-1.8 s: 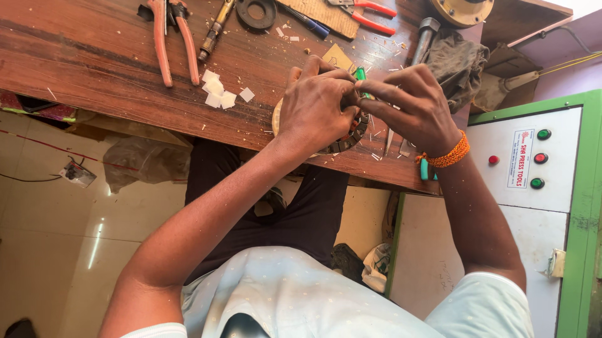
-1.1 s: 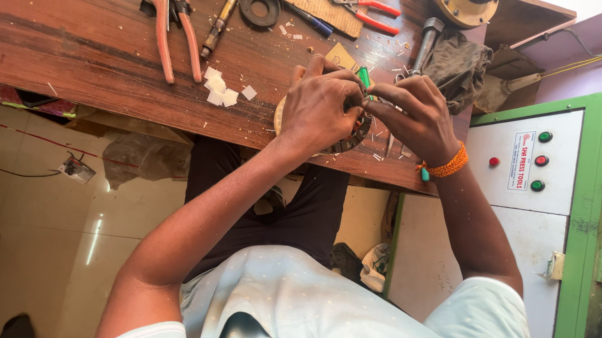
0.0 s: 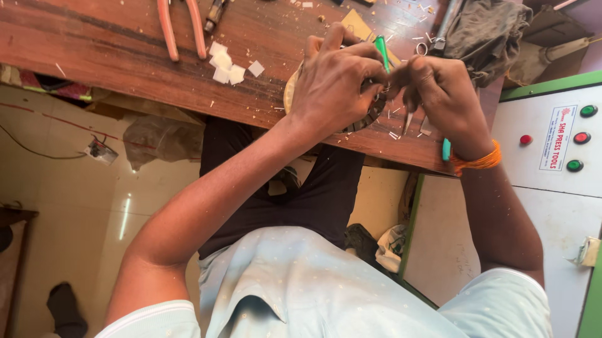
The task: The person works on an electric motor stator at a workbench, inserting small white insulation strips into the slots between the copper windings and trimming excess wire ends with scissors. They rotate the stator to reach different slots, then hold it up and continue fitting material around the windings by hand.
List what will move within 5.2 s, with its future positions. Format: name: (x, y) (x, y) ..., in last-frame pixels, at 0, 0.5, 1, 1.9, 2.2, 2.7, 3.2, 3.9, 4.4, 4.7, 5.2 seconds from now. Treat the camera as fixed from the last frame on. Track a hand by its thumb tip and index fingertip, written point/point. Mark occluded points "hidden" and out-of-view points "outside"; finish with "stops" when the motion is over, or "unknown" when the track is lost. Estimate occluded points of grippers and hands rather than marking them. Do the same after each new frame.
left hand: (380, 88)/(380, 83) (369, 87)/(368, 80) (369, 86)/(368, 85) (367, 85)/(366, 85) (371, 87)/(372, 81) (370, 83)/(374, 78) (372, 81)/(372, 76) (366, 85)/(365, 83) (365, 85)/(363, 82) stops
right hand: (410, 64)/(392, 84) (378, 88)/(382, 80) (384, 90)/(386, 81) (379, 83)/(382, 76) (406, 62)/(398, 47) (387, 77)/(387, 74) (386, 85)/(385, 75) (384, 85)/(386, 73) (392, 69)/(381, 73) (383, 89)/(378, 79) (390, 74)/(392, 56)

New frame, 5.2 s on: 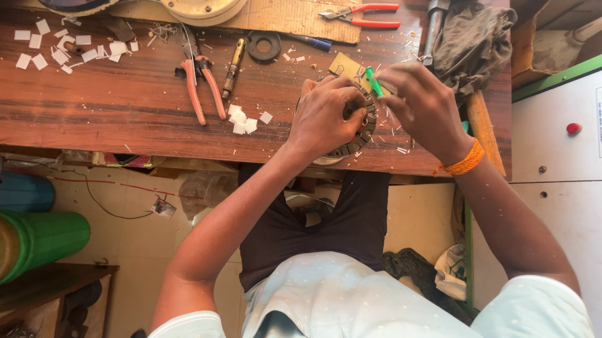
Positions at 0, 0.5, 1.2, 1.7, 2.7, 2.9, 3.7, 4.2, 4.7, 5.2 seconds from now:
right hand: (383, 97)/(380, 82) (383, 96)/(375, 105) (380, 98)/(373, 104) (378, 108)/(377, 100) (390, 88)/(381, 100) (380, 106)/(375, 94) (385, 115)/(372, 108) (394, 100)/(382, 86) (383, 99)/(375, 112) (380, 115)/(373, 109)

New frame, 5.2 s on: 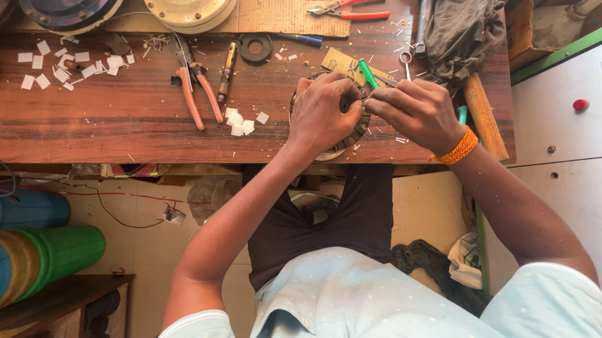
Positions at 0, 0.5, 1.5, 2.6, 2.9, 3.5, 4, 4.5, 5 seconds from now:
left hand: (359, 105)/(353, 102) (361, 107)/(365, 98) (361, 105)/(359, 103) (361, 104)/(359, 102) (360, 106)/(358, 103) (360, 106)/(358, 102) (359, 105)/(358, 99) stops
right hand: (376, 106)/(368, 101) (379, 96)/(374, 108) (383, 84)/(381, 77) (372, 102)/(369, 98) (378, 92)/(369, 107) (372, 101)/(374, 99) (381, 104)/(371, 97) (384, 92)/(378, 84) (376, 95)/(376, 96)

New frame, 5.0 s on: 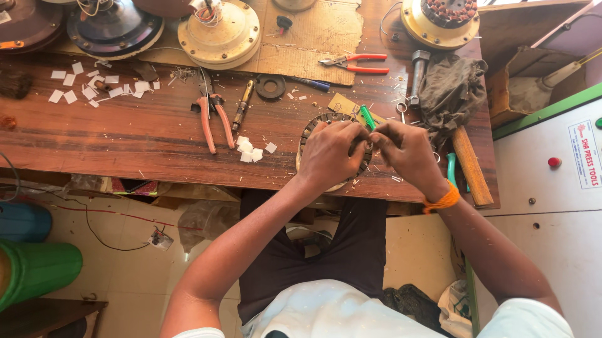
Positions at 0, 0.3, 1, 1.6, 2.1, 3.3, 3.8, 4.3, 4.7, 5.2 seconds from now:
right hand: (375, 137)/(375, 138) (391, 124)/(386, 119) (383, 130)/(375, 137) (381, 137)/(381, 137) (378, 142)/(376, 135) (384, 127)/(378, 139) (379, 139)/(381, 136) (381, 137)/(381, 126) (380, 136)/(380, 136) (380, 140)/(377, 133)

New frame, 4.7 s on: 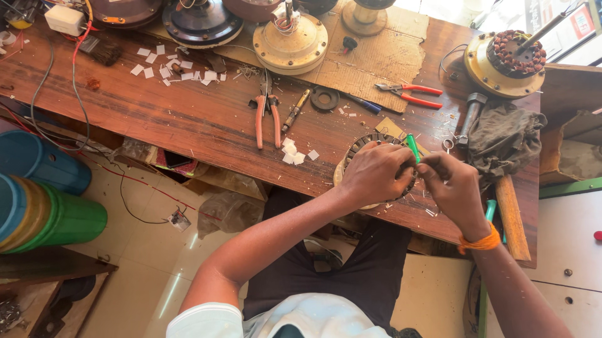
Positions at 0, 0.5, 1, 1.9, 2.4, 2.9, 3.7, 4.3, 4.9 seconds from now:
right hand: (420, 167)/(419, 167) (421, 171)/(420, 163) (431, 162)/(420, 165) (422, 171)/(425, 161) (425, 166)/(416, 175) (424, 178)/(419, 171) (439, 162)/(438, 137) (428, 165)/(438, 136) (421, 169)/(413, 163)

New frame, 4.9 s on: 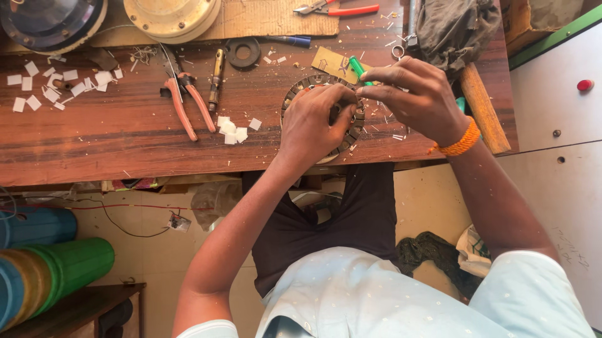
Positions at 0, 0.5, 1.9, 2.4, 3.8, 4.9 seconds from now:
right hand: (374, 93)/(362, 91) (358, 106)/(363, 99) (361, 107)/(364, 96) (368, 104)/(363, 94) (367, 107)/(367, 97) (373, 98)/(371, 95)

